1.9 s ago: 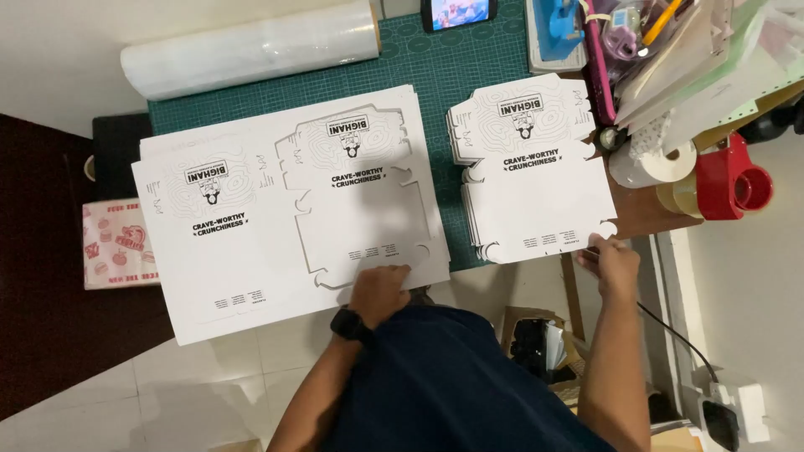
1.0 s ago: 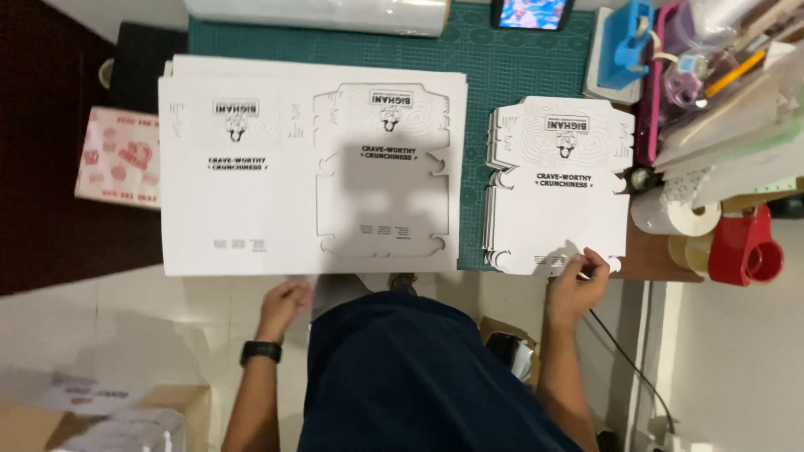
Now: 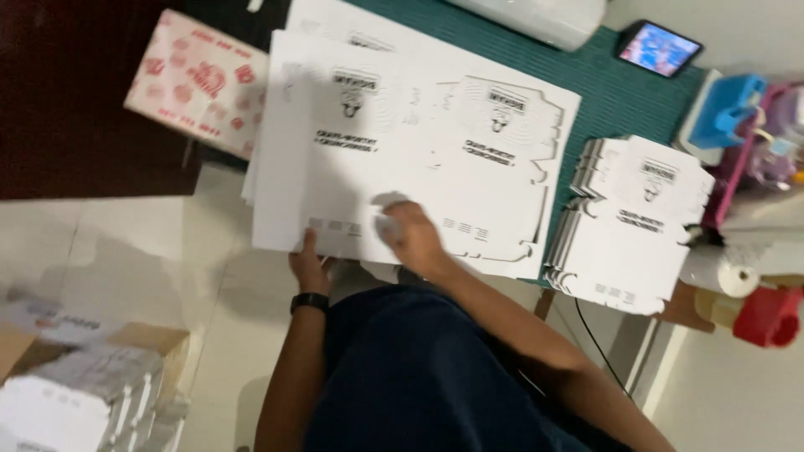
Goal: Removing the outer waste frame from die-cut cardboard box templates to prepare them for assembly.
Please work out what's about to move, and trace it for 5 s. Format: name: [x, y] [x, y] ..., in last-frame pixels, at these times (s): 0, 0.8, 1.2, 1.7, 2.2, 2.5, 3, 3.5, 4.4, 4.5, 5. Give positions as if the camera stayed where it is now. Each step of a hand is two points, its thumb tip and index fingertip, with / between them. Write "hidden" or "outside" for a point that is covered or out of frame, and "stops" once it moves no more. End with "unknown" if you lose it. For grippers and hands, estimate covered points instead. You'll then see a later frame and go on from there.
left hand: [311, 222]/[308, 233] [325, 225]/[322, 230] [255, 222]/[242, 220] [268, 185]/[263, 199] [270, 189]/[257, 211] [268, 189]/[250, 212] [292, 225]/[278, 218] [280, 228]/[252, 240] [279, 205]/[264, 214] [275, 215]/[258, 219] [370, 232]/[382, 186]
right hand: [385, 229]/[383, 212] [334, 237]/[321, 165] [330, 240]/[318, 169] [281, 203]/[286, 211] [266, 201]/[283, 210] [272, 200]/[285, 209] [270, 224]/[295, 230] [260, 221]/[286, 227] [287, 223]/[304, 226] [283, 223]/[303, 227] [425, 254]/[410, 267]

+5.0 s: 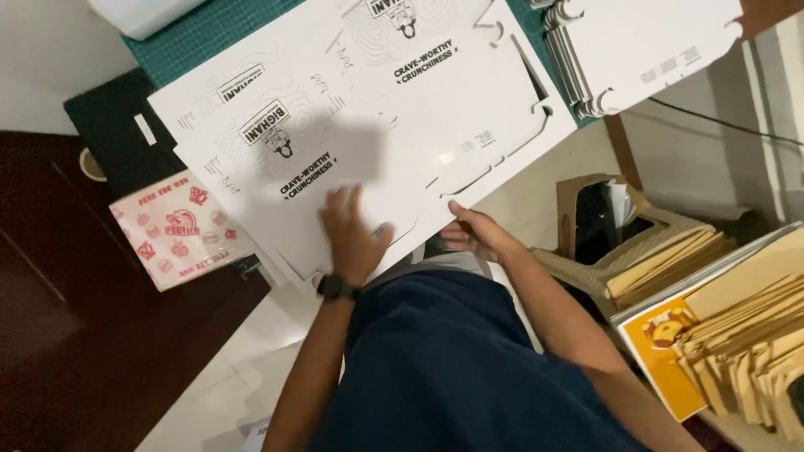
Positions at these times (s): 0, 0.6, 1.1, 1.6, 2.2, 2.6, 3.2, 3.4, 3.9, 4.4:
white die-cut printed cardboard sheets: [358, 144] [364, 133] [367, 132] [364, 137] [359, 125] [359, 126] [364, 150] [366, 151] [358, 165] [355, 162]
left hand: [387, 227]/[360, 184] [415, 219]/[386, 140] [419, 214]/[388, 138] [418, 218]/[388, 141] [406, 219]/[387, 137] [397, 211]/[378, 137] [397, 183]/[340, 122] [384, 176]/[342, 123] [259, 206]/[226, 201] [237, 192]/[215, 191]
right hand: [449, 201]/[449, 217] [458, 193]/[435, 217] [444, 205]/[413, 217] [442, 196]/[414, 219] [414, 207]/[424, 218] [425, 200]/[428, 229] [415, 224]/[419, 246] [384, 210]/[392, 246] [435, 238]/[427, 253] [429, 233]/[440, 247]

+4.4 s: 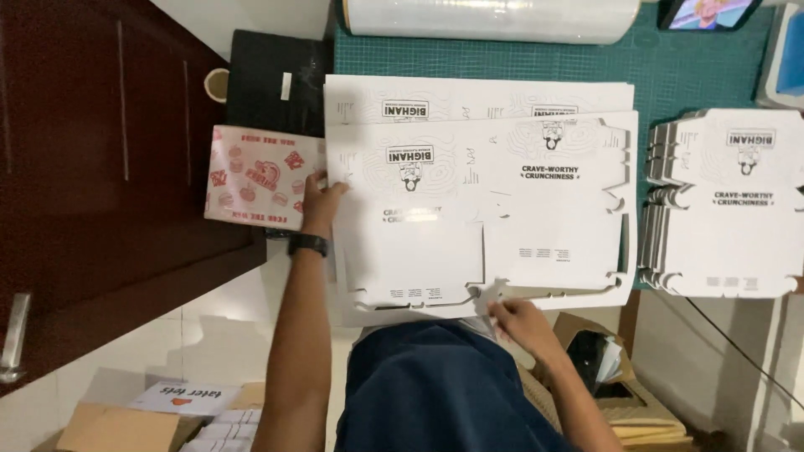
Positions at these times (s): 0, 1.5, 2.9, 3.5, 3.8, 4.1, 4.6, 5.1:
left hand: [350, 185]/[327, 172] [359, 168]/[343, 165] [358, 190]/[353, 186] [353, 179]/[342, 174] [357, 190]/[347, 184] [354, 173]/[334, 172] [366, 199]/[346, 185] [356, 229]/[345, 200]
right hand: [492, 306]/[491, 322] [359, 166]/[372, 200] [380, 167]/[381, 193] [371, 188]/[373, 202] [378, 191]/[376, 202] [374, 186]/[383, 201] [371, 195]/[377, 203] [375, 218]/[383, 237]

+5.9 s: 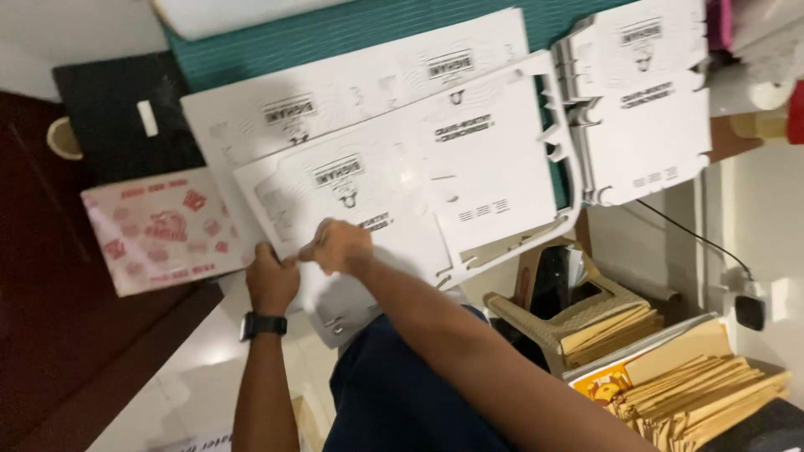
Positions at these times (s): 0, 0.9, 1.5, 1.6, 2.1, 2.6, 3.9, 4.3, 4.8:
white die-cut printed cardboard sheets: [402, 213] [408, 206] [412, 200] [412, 203] [399, 204] [400, 213] [409, 211] [400, 228] [423, 202]
left hand: [290, 260]/[276, 254] [282, 239]/[283, 257] [301, 235]/[286, 253] [309, 257]/[293, 279] [307, 280]/[280, 273] [303, 283]/[292, 282] [300, 257]/[288, 263] [309, 248]/[294, 238] [308, 243]/[288, 227]
right hand: [296, 257]/[315, 260] [322, 253]/[331, 262] [306, 248]/[335, 262] [306, 250]/[334, 263] [314, 252]/[327, 267] [319, 285]/[332, 291] [335, 281]/[338, 282] [392, 207]/[393, 211] [371, 116]/[366, 113]

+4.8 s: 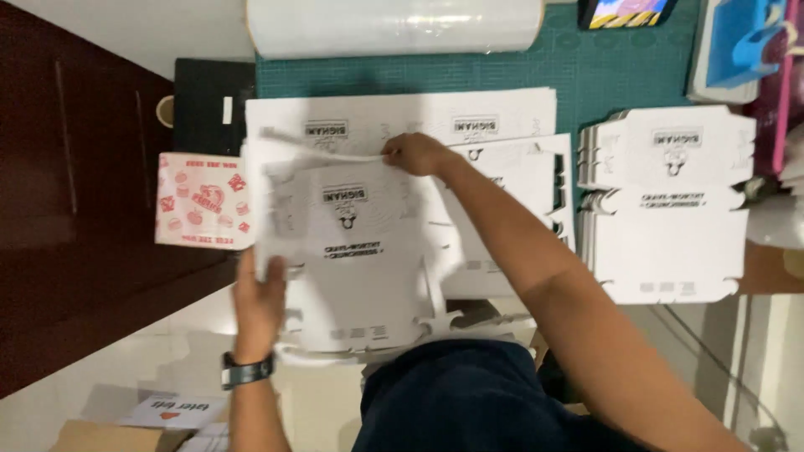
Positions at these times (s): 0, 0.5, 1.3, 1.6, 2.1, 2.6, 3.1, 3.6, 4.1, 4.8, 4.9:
white die-cut printed cardboard sheets: [402, 245] [416, 228] [412, 234] [415, 235] [412, 238] [416, 239] [403, 234] [411, 229] [411, 234] stops
left hand: [273, 247]/[264, 229] [423, 201]/[364, 165] [423, 204]/[370, 169] [423, 200]/[377, 172] [402, 203]/[370, 167] [395, 196]/[372, 161] [391, 188]/[363, 161] [408, 186]/[381, 164] [408, 195]/[383, 161] [412, 246]/[370, 195] [413, 244]/[368, 193]
right hand: [386, 158]/[385, 155] [379, 152]/[377, 151] [393, 172]/[393, 165] [407, 175]/[409, 173] [413, 193]/[401, 194] [418, 198]/[405, 195] [426, 205]/[414, 209] [406, 176]/[390, 135] [421, 227]/[433, 212] [420, 228]/[432, 218] [420, 234]/[428, 225]

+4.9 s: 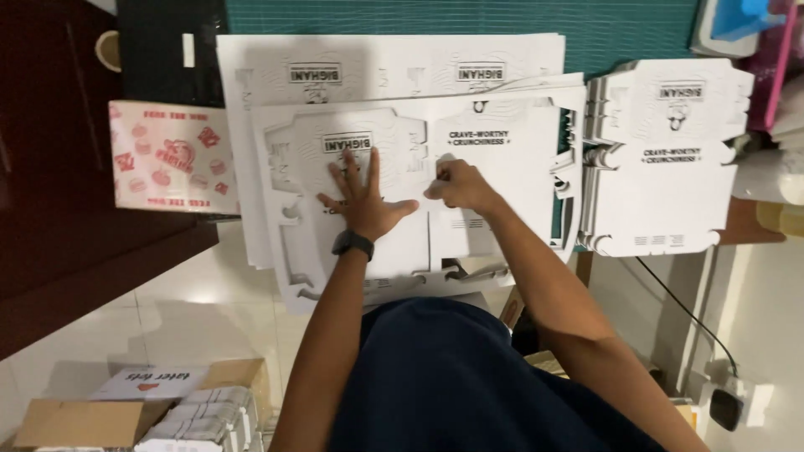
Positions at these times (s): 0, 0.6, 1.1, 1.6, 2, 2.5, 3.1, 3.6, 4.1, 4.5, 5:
left hand: [421, 205]/[372, 150] [425, 201]/[366, 144] [422, 201]/[365, 143] [407, 181]/[365, 140] [409, 168]/[344, 145] [421, 158]/[347, 135] [419, 154]/[348, 135] [420, 148]/[342, 134] [404, 155]/[343, 137] [416, 179]/[354, 142] [428, 205]/[363, 150]
right hand: [427, 195]/[434, 185] [422, 197]/[430, 182] [416, 189]/[432, 194] [418, 190]/[436, 195] [417, 195]/[433, 195] [429, 157]/[444, 143] [419, 160]/[428, 150] [417, 165]/[429, 152] [411, 181]/[422, 167] [426, 196]/[446, 176] [429, 193]/[434, 189]

